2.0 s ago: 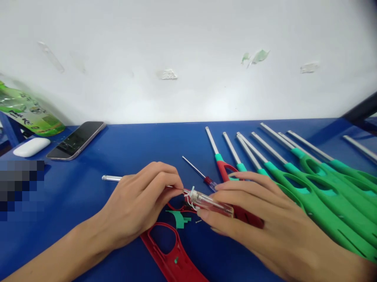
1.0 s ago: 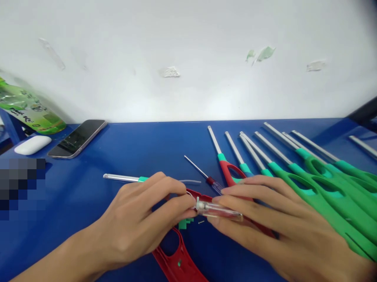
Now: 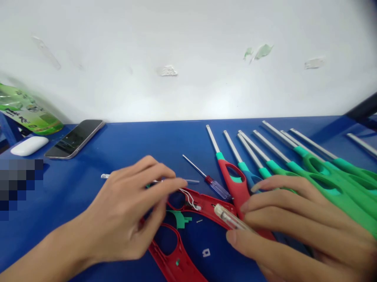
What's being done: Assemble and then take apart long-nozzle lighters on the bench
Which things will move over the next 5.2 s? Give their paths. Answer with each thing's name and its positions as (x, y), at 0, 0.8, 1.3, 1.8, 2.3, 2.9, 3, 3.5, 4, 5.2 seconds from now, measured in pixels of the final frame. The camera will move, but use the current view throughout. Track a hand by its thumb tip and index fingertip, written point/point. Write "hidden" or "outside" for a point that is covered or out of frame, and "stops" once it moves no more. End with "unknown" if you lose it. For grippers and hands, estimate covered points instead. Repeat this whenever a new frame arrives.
clear fuel tank: (232, 219) (223, 216) (213, 203) (213, 201) (211, 202) (211, 206) (210, 205) (222, 199) (236, 195) (216, 185)
metal nozzle with green collar and wires: (150, 183) (152, 176) (148, 174) (133, 153) (125, 134) (134, 129) (135, 127) (134, 125) (127, 110) (127, 110)
red lighter shell half: (203, 205) (203, 205) (203, 205) (203, 205) (203, 205) (203, 205) (203, 205) (192, 199) (196, 189) (190, 124)
left hand: (163, 193)/(187, 189) (163, 176)/(174, 177) (163, 174)/(167, 176) (150, 151)/(152, 151) (140, 131)/(141, 130) (154, 134)/(153, 126) (154, 133)/(153, 125) (153, 125)/(156, 126) (201, 207)/(208, 181) (187, 128)/(186, 121)
right hand: (253, 233)/(228, 243) (242, 227)/(221, 239) (229, 216)/(211, 220) (234, 211)/(210, 218) (228, 212)/(209, 220) (226, 217)/(208, 221) (226, 216)/(208, 223) (244, 212)/(222, 216) (263, 208)/(238, 213) (233, 210)/(209, 197)

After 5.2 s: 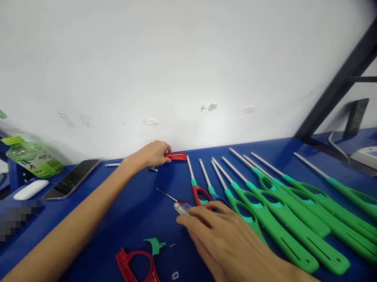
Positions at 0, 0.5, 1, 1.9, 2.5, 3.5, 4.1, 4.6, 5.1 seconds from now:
clear fuel tank: (182, 210) (186, 203) (182, 204) (185, 212) (186, 221) (183, 217) (168, 250) (113, 234) (103, 245)
metal nozzle with green collar and wires: (118, 164) (118, 164) (118, 164) (118, 164) (109, 165) (127, 163) stops
red lighter shell half with green switch: (141, 272) (141, 272) outside (177, 155) (174, 156) stops
left hand: (170, 161)/(170, 154) (173, 155)/(169, 159) outside (177, 159)/(177, 152) (163, 162)/(164, 155) (143, 172)/(149, 165) (157, 253)/(172, 240) (101, 248)/(106, 230) outside/(187, 272)
right hand: (195, 231)/(176, 221) (205, 221)/(182, 211) (198, 219)/(179, 214) (187, 230)/(184, 232) (186, 233)/(181, 239) (188, 234)/(179, 237) (187, 255)/(163, 256) (203, 212)/(185, 209) (202, 206)/(199, 191)

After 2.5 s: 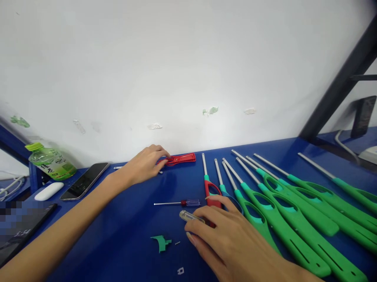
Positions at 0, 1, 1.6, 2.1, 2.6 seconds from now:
clear fuel tank: (191, 218) (188, 215) (175, 243) (124, 231) (117, 239)
metal nozzle with green collar and wires: (120, 168) (134, 165) stops
left hand: (168, 164)/(169, 158) (149, 174)/(154, 167) (165, 247)/(178, 236) (114, 244)/(117, 228) outside/(193, 267)
right hand: (191, 230)/(186, 236) (193, 231)/(184, 233) (192, 250)/(170, 250) (206, 210)/(189, 207) (206, 206)/(203, 192)

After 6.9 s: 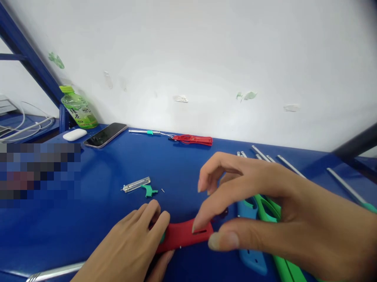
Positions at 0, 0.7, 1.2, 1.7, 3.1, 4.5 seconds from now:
small purple-handled screwdriver: (222, 213) (218, 202) (216, 196) (215, 196) (216, 198) (219, 200)
left hand: (159, 242)/(169, 222) (165, 242)/(170, 220) stops
right hand: (207, 242)/(193, 232) (209, 218)/(199, 208) (215, 207)/(200, 205) (217, 186)/(196, 186) (214, 209)/(200, 203) (220, 202)/(205, 195)

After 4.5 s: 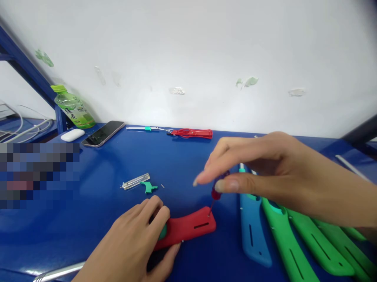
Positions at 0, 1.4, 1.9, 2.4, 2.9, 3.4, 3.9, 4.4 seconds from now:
small purple-handled screwdriver: (216, 194) (214, 188) (219, 160) (259, 172) (256, 166) (189, 161) (185, 182) hidden
red long-nozzle lighter: (160, 234) (160, 234) (160, 234) (160, 234) (163, 232) (172, 234) (175, 235) (180, 206)
green plastic trigger: (163, 231) (163, 232) (163, 232) (163, 232) hidden hidden hidden (186, 206)
tiny screw: hidden (211, 214) (210, 214) (207, 215) (204, 208) (159, 180) (155, 181) (155, 181)
left hand: (167, 235)/(172, 221) (168, 236)/(172, 222) (167, 235)/(171, 224) (167, 235)/(171, 224) (166, 238)/(172, 229) (171, 241)/(172, 231) (178, 250)/(170, 230) (145, 220)/(162, 202)
right hand: (217, 196)/(200, 189) (209, 188)/(195, 181) (212, 176)/(191, 170) (215, 205)/(214, 217) (215, 197)/(209, 208) (161, 175)/(162, 178) (166, 191)/(177, 194) (217, 209)/(218, 215)

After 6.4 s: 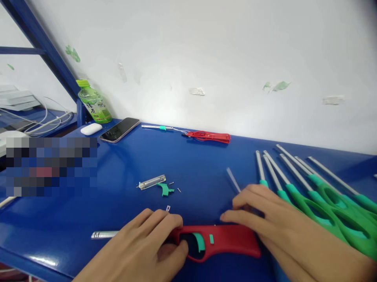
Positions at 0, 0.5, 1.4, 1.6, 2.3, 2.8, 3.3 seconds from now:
small purple-handled screwdriver: (242, 194) (258, 185) stops
red long-nozzle lighter: (194, 243) (198, 236) (198, 244) (197, 242) (196, 244) (192, 244) (198, 245)
red lighter cover with green switch: (213, 239) (216, 231) (218, 233) (221, 206) (217, 196) stops
green plastic trigger: (200, 241) (203, 233) (203, 241) (201, 238) (200, 242) (153, 200) (164, 208)
left hand: (179, 242)/(184, 244) (179, 253)/(190, 236) (164, 238)/(192, 225) (166, 230)/(188, 209) (175, 231)/(186, 234) (139, 202)/(141, 194) (191, 238)/(204, 229)
right hand: (260, 226)/(221, 217) (234, 237)/(223, 222) (236, 239)/(223, 213) (241, 212)/(232, 198) (232, 239)/(228, 236) (236, 235)/(224, 232) (238, 238)/(226, 231)

